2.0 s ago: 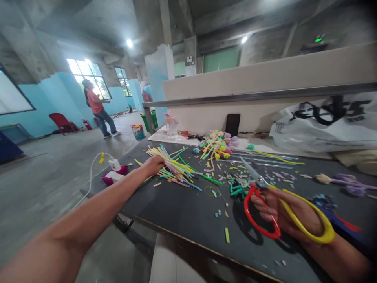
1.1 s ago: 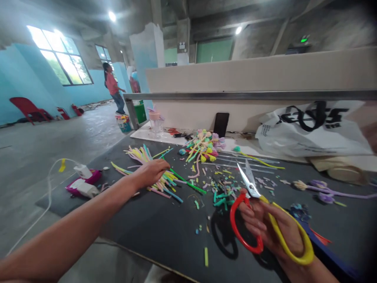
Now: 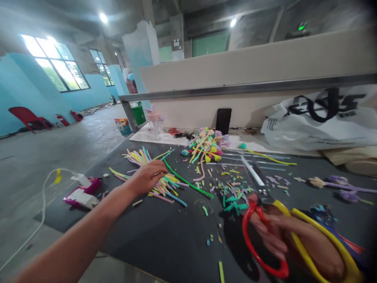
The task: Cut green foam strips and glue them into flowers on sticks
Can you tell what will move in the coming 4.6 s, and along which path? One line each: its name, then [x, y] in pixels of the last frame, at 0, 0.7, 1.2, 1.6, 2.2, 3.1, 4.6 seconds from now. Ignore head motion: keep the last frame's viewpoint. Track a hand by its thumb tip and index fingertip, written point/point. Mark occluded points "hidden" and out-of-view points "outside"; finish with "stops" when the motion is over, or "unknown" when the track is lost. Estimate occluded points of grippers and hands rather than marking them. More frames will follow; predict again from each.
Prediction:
scissors with red and yellow handles: [268, 203] [196, 182] [249, 181] [255, 190] [270, 188] [275, 237] [263, 233]
long green foam strip: [185, 182] [168, 172] [204, 170] [211, 175] [221, 181] [217, 205] [201, 212]
left hand: [165, 174]/[169, 175] [188, 188]/[192, 189] [191, 169]/[200, 171] unknown
right hand: [265, 216]/[259, 222] [206, 190]/[199, 182] [235, 191]/[232, 175] [245, 203]/[239, 187] [265, 181]/[251, 181] [271, 243]/[258, 239] [256, 231]/[251, 242]

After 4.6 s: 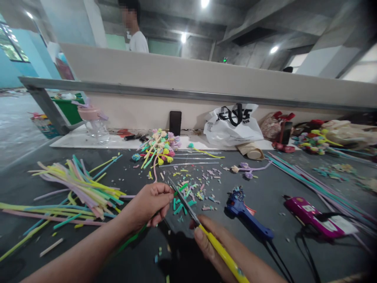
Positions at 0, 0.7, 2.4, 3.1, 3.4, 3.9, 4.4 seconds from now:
scissors with red and yellow handles: [200, 226] [210, 219] [204, 225] [202, 230] [206, 228] [203, 229] [200, 230]
long green foam strip: [144, 227] [137, 226] [129, 235] [170, 198] [172, 195] stops
left hand: [176, 195]/[174, 200] [173, 195]/[170, 200] [174, 197]/[170, 204] [173, 198]/[167, 204] [173, 198]/[169, 203] [173, 199]/[169, 205] [173, 198]/[168, 206]
right hand: [193, 229]/[192, 238] [202, 211]/[201, 224] [194, 219]/[200, 234] [189, 230]/[199, 244] [194, 225]/[202, 240] unknown

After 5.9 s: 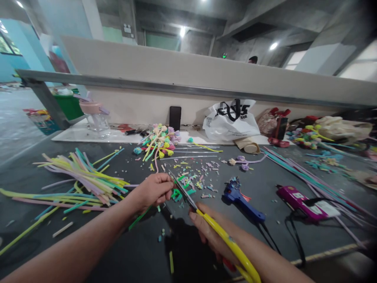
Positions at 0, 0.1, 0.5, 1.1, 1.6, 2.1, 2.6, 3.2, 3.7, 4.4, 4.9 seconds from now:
long green foam strip: [143, 215] [142, 215] [142, 215] [145, 208] [147, 210] [147, 211] [147, 211] [147, 208] [148, 207] [148, 207] [174, 184]

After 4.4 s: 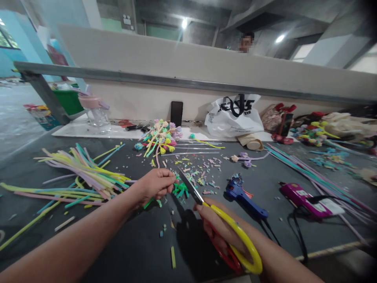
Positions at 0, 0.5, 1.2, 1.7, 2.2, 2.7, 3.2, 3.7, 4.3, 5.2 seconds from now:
scissors with red and yellow handles: [208, 210] [209, 210] [204, 211] stops
long green foam strip: [149, 203] [175, 180] stops
right hand: [196, 206]/[202, 219] [198, 205]/[204, 217] [192, 211]/[199, 221] [191, 210]/[199, 220] [194, 209]/[200, 220] [194, 214]/[198, 221] [193, 210]/[201, 219] [194, 211]/[198, 218] [196, 213]/[194, 215] [196, 211]/[199, 219]

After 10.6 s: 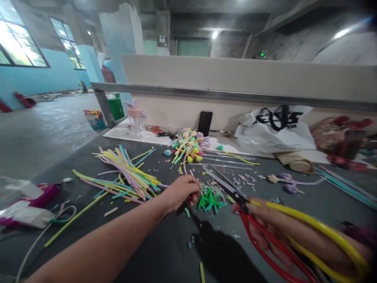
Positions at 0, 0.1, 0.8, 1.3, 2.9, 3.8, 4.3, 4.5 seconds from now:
scissors with red and yellow handles: [253, 208] [253, 191] [167, 162] stops
left hand: [198, 191]/[199, 189] [193, 183]/[194, 181] [171, 184]/[175, 187] [173, 186]/[180, 185] [171, 169]/[174, 169] [152, 198]/[157, 200] stops
right hand: [250, 199]/[244, 210] [242, 187]/[237, 205] [168, 163]/[168, 159] [175, 155]/[170, 151] unknown

